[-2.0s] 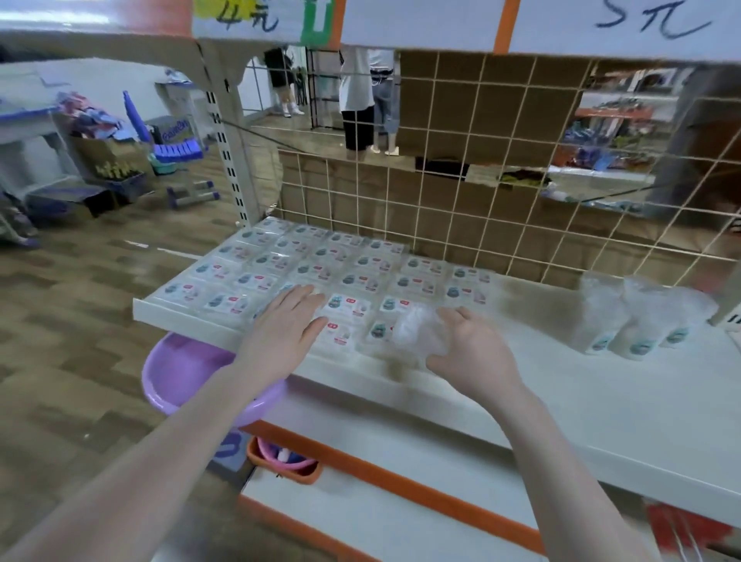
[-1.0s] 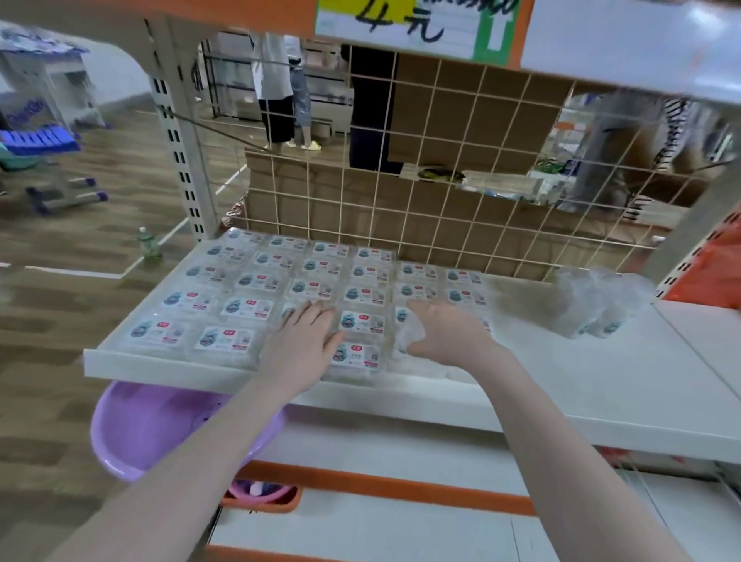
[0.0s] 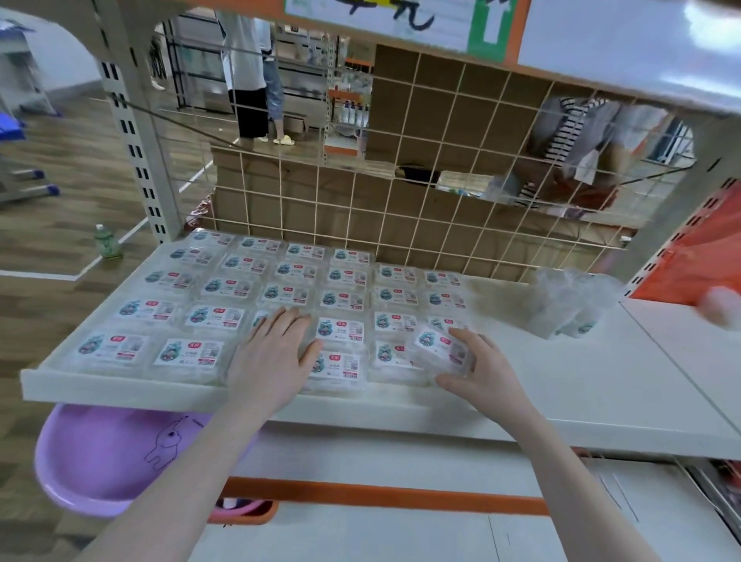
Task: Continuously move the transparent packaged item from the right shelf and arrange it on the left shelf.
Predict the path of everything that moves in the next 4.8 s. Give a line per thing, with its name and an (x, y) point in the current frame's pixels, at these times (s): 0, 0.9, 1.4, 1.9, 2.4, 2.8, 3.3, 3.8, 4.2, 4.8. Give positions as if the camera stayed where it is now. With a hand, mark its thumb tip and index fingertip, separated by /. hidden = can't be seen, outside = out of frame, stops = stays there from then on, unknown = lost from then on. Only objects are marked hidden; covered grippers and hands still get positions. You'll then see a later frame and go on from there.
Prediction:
clear plastic box with label: (440, 350) (410, 387) (401, 375) stops
left hand: (316, 337)/(308, 312) (315, 336)/(307, 310) (316, 337)/(307, 310) (315, 336)/(307, 312) (326, 341)/(319, 314) (419, 368)/(408, 330) (739, 487)/(701, 425) outside outside outside
right hand: (436, 378)/(446, 329) (409, 413)/(402, 356) (402, 395)/(396, 346) (402, 385)/(397, 351) (467, 408)/(472, 390) (586, 448)/(601, 423) outside outside outside outside

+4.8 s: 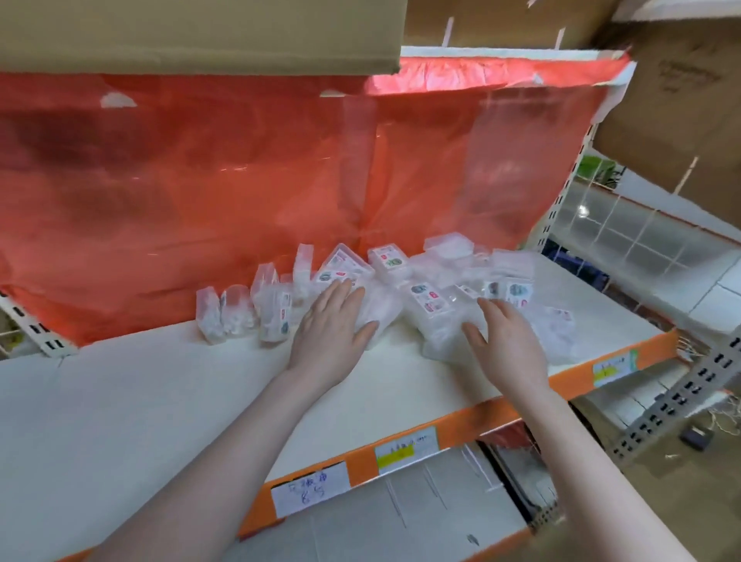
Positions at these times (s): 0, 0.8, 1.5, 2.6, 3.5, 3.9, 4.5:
clear plastic box with label: (428, 301) (424, 298) (434, 304) (310, 401) outside outside hidden
clear plastic box with label: (377, 305) (377, 305) (373, 309) (166, 451) hidden hidden outside
left hand: (372, 315)/(359, 280) (378, 314)/(365, 283) (374, 327)/(358, 295) (178, 469)/(165, 396) unknown
right hand: (469, 325)/(482, 303) (419, 308)/(436, 297) (425, 323)/(447, 310) (322, 418)/(324, 361) outside outside outside

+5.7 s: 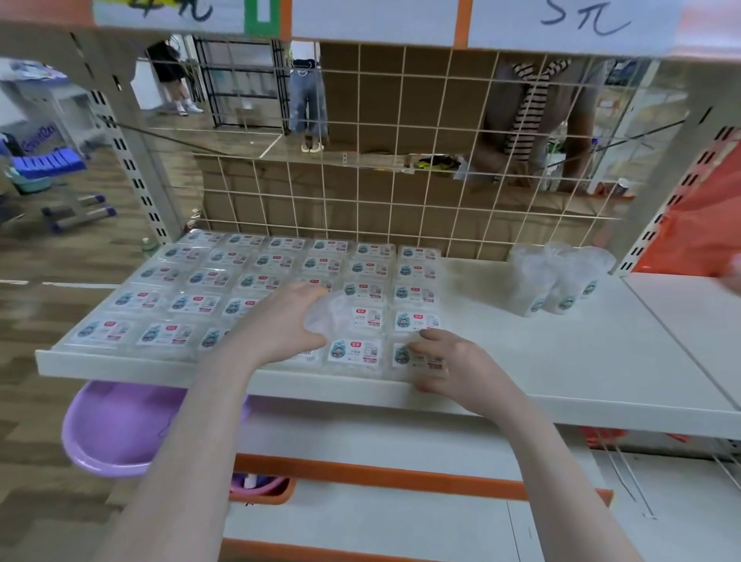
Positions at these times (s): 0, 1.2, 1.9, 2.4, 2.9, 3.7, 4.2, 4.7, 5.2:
clear plastic box with label: (417, 359) (350, 339) stops
clear plastic box with label: (328, 315) (257, 328) (194, 285) (205, 293) (193, 279) (196, 270) (190, 273) (185, 277) (177, 284)
left hand: (322, 336)/(329, 284) (244, 347)/(255, 290) (175, 292)/(182, 261) (189, 305)/(199, 263) (173, 276)/(188, 274) (180, 270)/(194, 249) unknown
right hand: (417, 379)/(405, 340) (357, 338)/(364, 316) (269, 282)/(275, 267) (252, 280)/(263, 267) stops

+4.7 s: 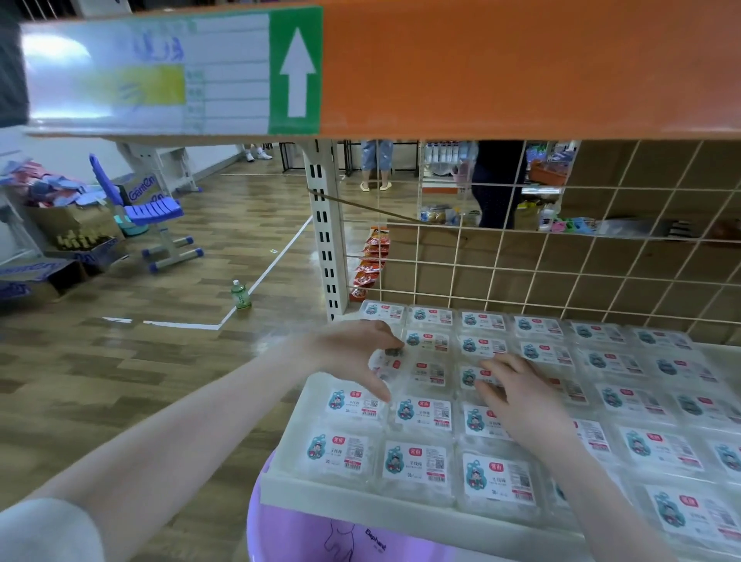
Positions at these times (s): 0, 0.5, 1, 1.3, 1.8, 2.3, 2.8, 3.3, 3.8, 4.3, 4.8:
clear plastic box with label: (383, 365) (384, 377) (394, 388) (396, 388) (389, 302) (396, 301) (395, 303) (390, 307) (389, 304) (389, 304) hidden
left hand: (401, 394)/(406, 340) (388, 406)/(410, 345) (398, 410)/(402, 354) (392, 401)/(421, 360) (393, 320)/(397, 283) (402, 318)/(404, 285) (401, 318)/(402, 288) (400, 325)/(400, 292) (452, 396)/(440, 354) outside outside
right hand: (476, 374)/(475, 351) (475, 374)/(477, 351) (477, 374)/(477, 351) (476, 374)/(476, 353) (475, 374)/(475, 353) (475, 375)/(473, 352) (476, 373)/(475, 349) (484, 377)/(488, 357) (633, 478)/(646, 453) outside outside

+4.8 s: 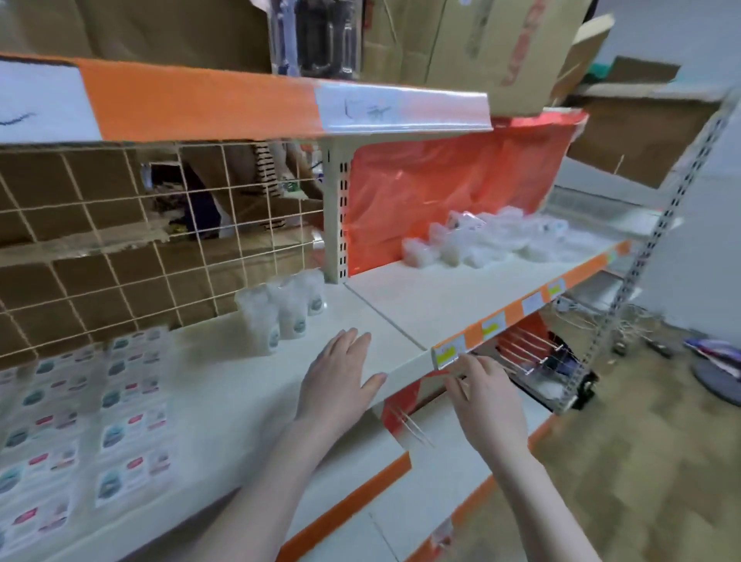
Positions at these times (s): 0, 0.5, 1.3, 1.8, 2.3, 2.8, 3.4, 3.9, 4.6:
clear plastic box with label: hidden (454, 222) (454, 222) (456, 224) (455, 223) (461, 238) (463, 231) (465, 234) (471, 244)
clear plastic box with label: (413, 251) (413, 251) (413, 251) (414, 251) (412, 253) (417, 251) (416, 257) (419, 278) (418, 291)
left hand: (383, 362)/(367, 320) (452, 280)/(437, 256) (437, 252)/(416, 240) (434, 246)/(415, 231) (430, 248)/(415, 235) (427, 252)/(421, 236) (427, 259)/(419, 238) (436, 275)/(417, 257) (438, 286)/(416, 277)
right hand: (449, 374)/(460, 358) (510, 292)/(519, 281) (469, 225)/(468, 219) (470, 227)/(464, 222) (466, 219)/(463, 216) (479, 232)/(473, 228) (466, 235)/(482, 231) (470, 238)/(481, 236) (481, 249)/(479, 237)

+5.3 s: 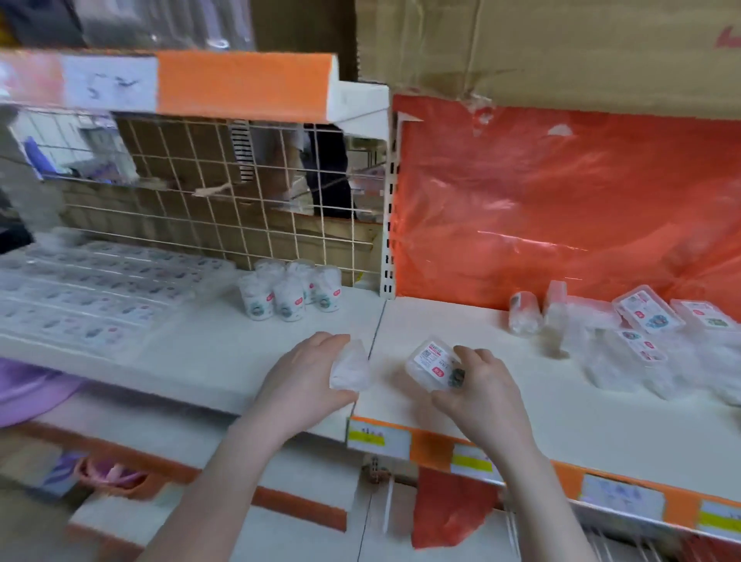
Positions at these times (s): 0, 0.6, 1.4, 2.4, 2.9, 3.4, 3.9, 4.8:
clear plastic box with label: (437, 365) (147, 364) (51, 282) (26, 270) (44, 273) (38, 265) (56, 267) (77, 237)
clear plastic box with label: (350, 366) (36, 390) outside outside outside outside outside outside
left hand: (358, 385)/(353, 324) (46, 406)/(48, 338) outside outside outside outside outside outside
right hand: (429, 384)/(448, 355) (146, 388)/(172, 345) (40, 297)/(77, 279) (16, 281)/(44, 244) (34, 288)/(53, 258) (16, 274)/(60, 248) (50, 276)/(63, 255) (73, 247)/(87, 244)

